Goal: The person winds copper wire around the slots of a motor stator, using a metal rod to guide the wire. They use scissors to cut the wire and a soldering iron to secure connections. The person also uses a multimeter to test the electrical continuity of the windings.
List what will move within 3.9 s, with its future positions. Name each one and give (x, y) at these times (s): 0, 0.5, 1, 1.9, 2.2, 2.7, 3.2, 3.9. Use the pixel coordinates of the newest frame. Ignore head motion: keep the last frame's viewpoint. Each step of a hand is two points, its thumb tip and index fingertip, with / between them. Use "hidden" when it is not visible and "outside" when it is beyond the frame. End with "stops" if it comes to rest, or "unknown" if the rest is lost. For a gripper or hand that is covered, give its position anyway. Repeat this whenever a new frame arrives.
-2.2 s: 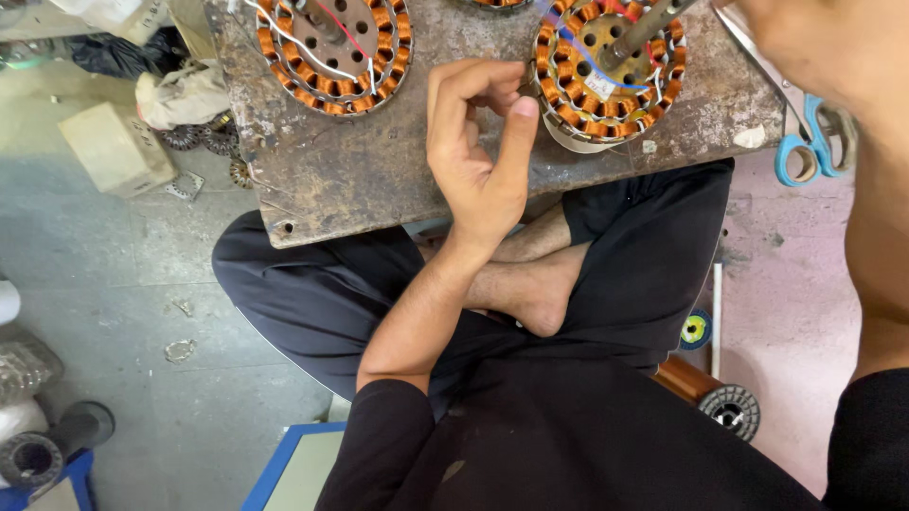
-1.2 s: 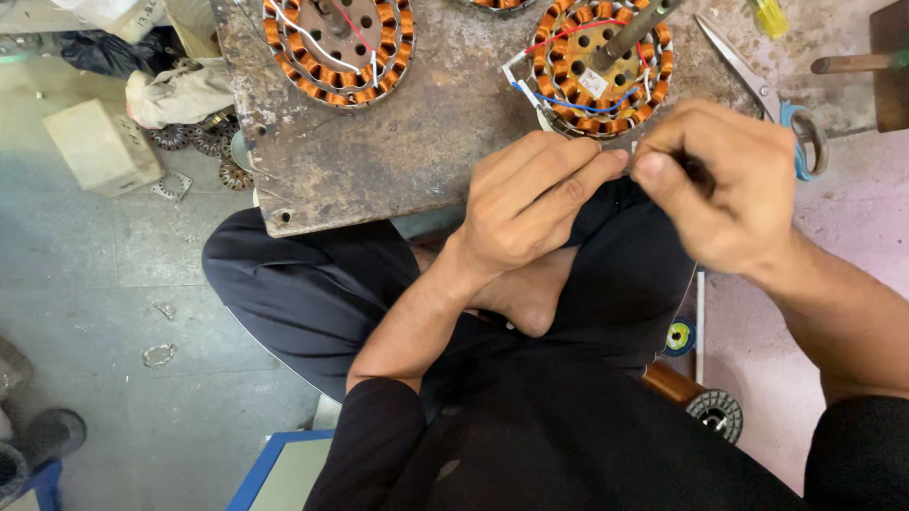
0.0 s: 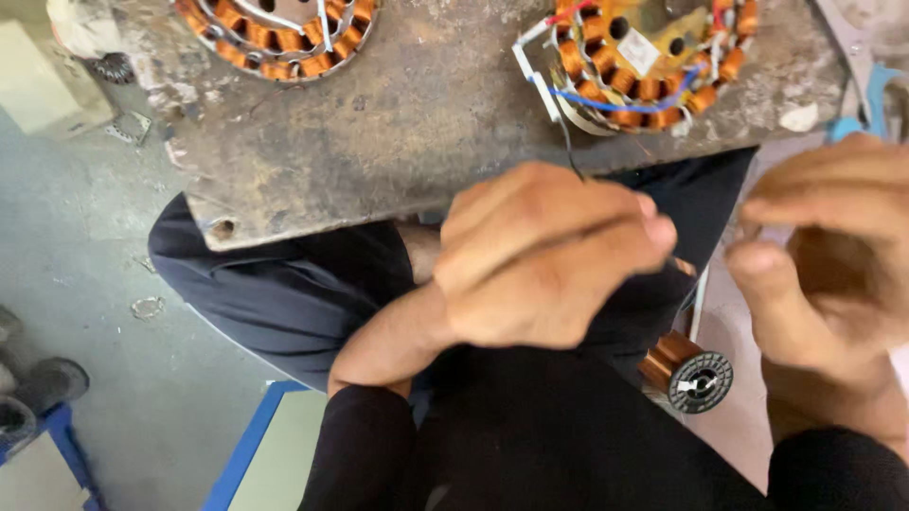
copper-wound motor stator with brass-coloured core and shaft: (649, 35) (649, 35) (649, 35) (649, 35) (649, 35) (635, 45) (636, 74) (643, 78)
left hand: (692, 238)/(685, 215) (636, 221)/(594, 284) (646, 231)/(593, 247) (662, 167)/(673, 143) (650, 118)/(660, 97) (655, 144)/(685, 112) (661, 140)/(670, 119) (672, 135)/(676, 111)
right hand: (763, 224)/(768, 223) (731, 276)/(732, 269) (730, 280)/(721, 277) (706, 251)/(737, 247) (670, 194)/(641, 184) (727, 143)/(704, 126) (717, 165)/(700, 143) (717, 163)/(697, 144)

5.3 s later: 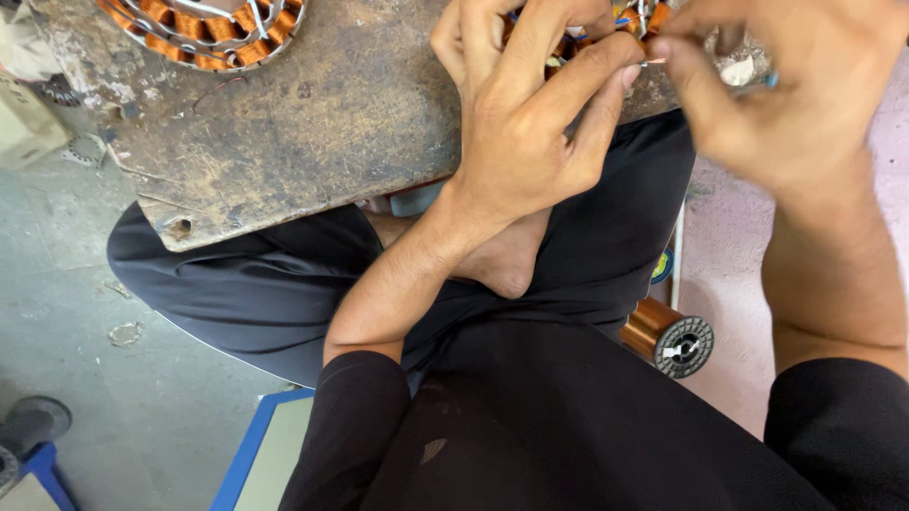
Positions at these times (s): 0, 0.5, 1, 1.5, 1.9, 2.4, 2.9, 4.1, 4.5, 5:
copper-wound motor stator with brass-coloured core and shaft: (585, 23) (573, 30) (572, 24) outside outside outside outside outside outside outside
left hand: (635, 70)/(633, 47) (621, 66)/(622, 41) (615, 78)/(622, 42) (627, 77)/(624, 44) stops
right hand: (686, 55)/(661, 40) (681, 91)/(639, 72) (662, 101)/(664, 88) (665, 91)/(671, 89) (661, 82)/(672, 82) (667, 73)/(672, 73) (681, 40)/(683, 39) (684, 43)/(694, 45) (680, 37)/(696, 32) (675, 60)/(683, 54)

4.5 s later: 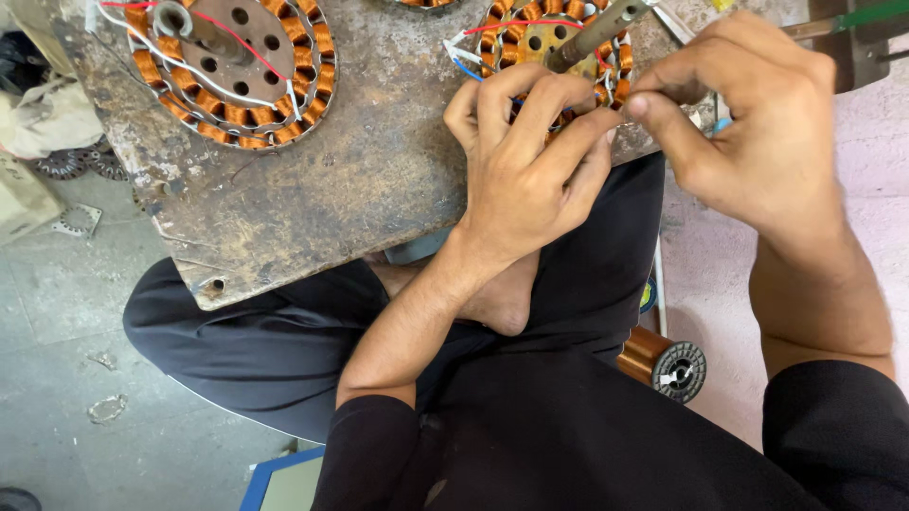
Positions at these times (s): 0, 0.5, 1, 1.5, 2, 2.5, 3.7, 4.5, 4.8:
copper-wound motor stator with brass-coloured core and shaft: (554, 60) (553, 59) (554, 56) (550, 47) (549, 51) (548, 50) (555, 58) (619, 96) (615, 98)
blue-handled scissors: (707, 68) (707, 68) (707, 68) (707, 68) (707, 68) (707, 68) (722, 85) (697, 272) (665, 263)
left hand: (608, 131)/(613, 112) (609, 136)/(611, 114) (607, 134)/(611, 112) (609, 137)/(607, 114) (613, 132)/(610, 112) (610, 138)/(607, 117) (611, 135)/(612, 121) (642, 129)/(648, 122) (643, 130)/(646, 115)
right hand: (649, 105)/(661, 102) (646, 123)/(653, 120) (642, 109)/(650, 118) (640, 123)/(648, 130) (636, 116)/(645, 125) (651, 127)/(652, 130) (767, 144)/(779, 121) (774, 327)/(676, 335) (743, 318)/(656, 334)

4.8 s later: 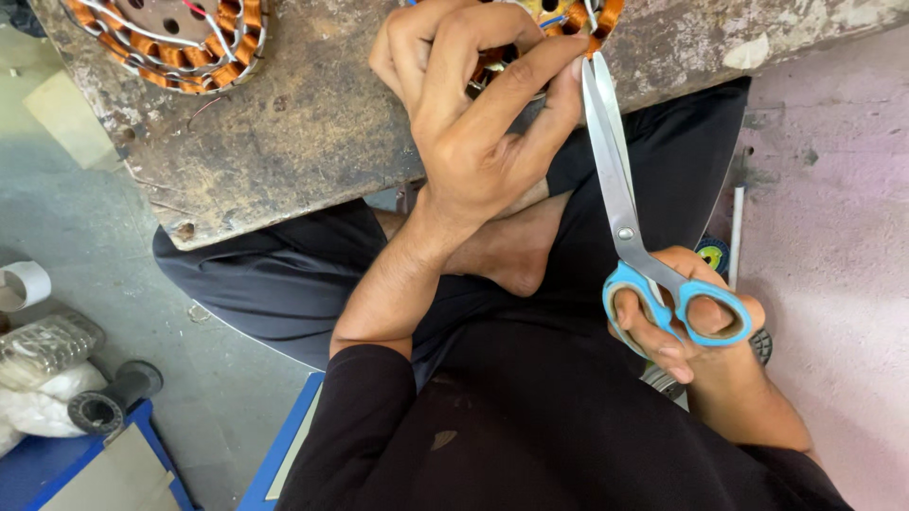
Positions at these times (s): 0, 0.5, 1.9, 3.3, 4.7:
copper-wound motor stator with brass-coloured core and shaft: (547, 17) (545, 22) outside outside (528, 11)
blue-handled scissors: (626, 238) (625, 236) outside stops
left hand: (593, 62)/(584, 40) (585, 65)/(575, 45) (560, 72)/(551, 47) (548, 65)/(541, 40) (607, 9)/outside
right hand: (734, 313)/(630, 320) (748, 305)/(625, 316) (582, 79)/(567, 56) (637, 171)/(651, 93) (679, 154)/(698, 115)

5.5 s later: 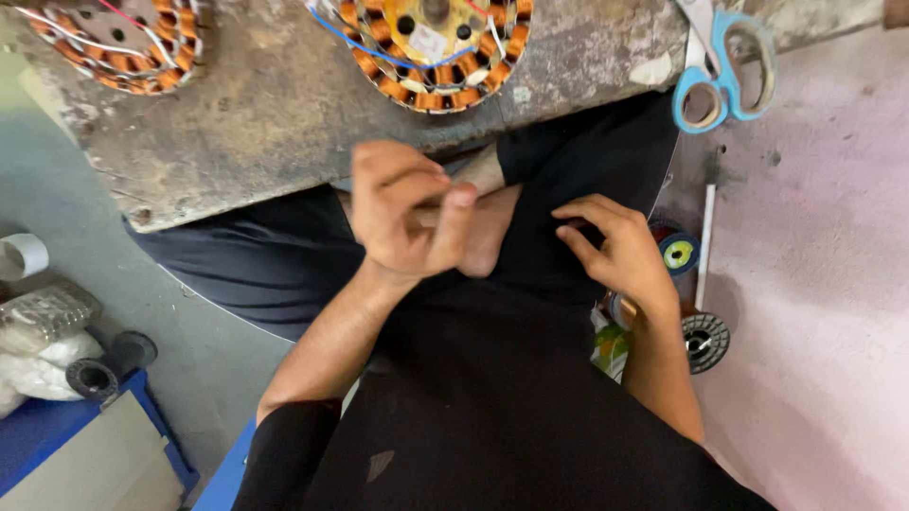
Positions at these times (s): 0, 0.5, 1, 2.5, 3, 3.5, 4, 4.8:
red and blue long-nose pliers: hidden hidden hidden (554, 95) (594, 67) (617, 13) (512, 80) (434, 77)
red-handled soldering iron: hidden hidden hidden (521, 156) (577, 154) (687, 60) (575, 125) (658, 133)
left hand: (471, 179)/(439, 173) (513, 279)/(501, 275) unknown

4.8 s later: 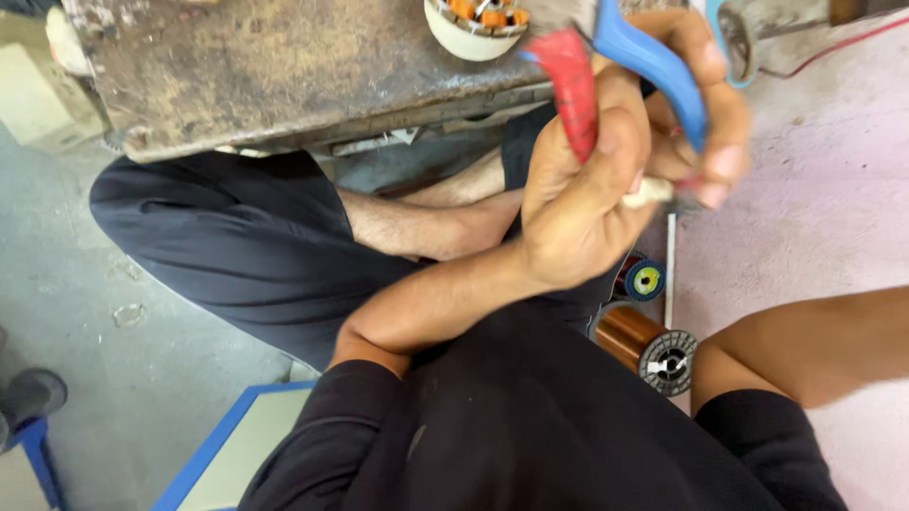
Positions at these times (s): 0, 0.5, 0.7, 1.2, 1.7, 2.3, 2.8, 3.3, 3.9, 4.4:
red and blue long-nose pliers: (596, 43) (500, 181) (512, 172) (508, 130) (506, 135) (505, 123) stops
red-handled soldering iron: (741, 148) (811, 155) (737, 137) (716, 153) (705, 158) (687, 155) (657, 105) (638, 95) (639, 95) (648, 94)
left hand: (610, 150)/(633, 184) (506, 215)/(514, 210) (478, 201)/(508, 236) (475, 164)/(505, 215) (473, 162)/(504, 213) (470, 153)/(495, 209) stops
right hand: (736, 138)/(745, 136) (811, 172)/(797, 139) (729, 178)/(712, 142) (720, 180)/(691, 152) (713, 184)/(686, 157) (669, 189)/(680, 143) (614, 170)/(696, 112) (603, 169)/(676, 106) (604, 164)/(676, 104) (609, 164)/(683, 104)

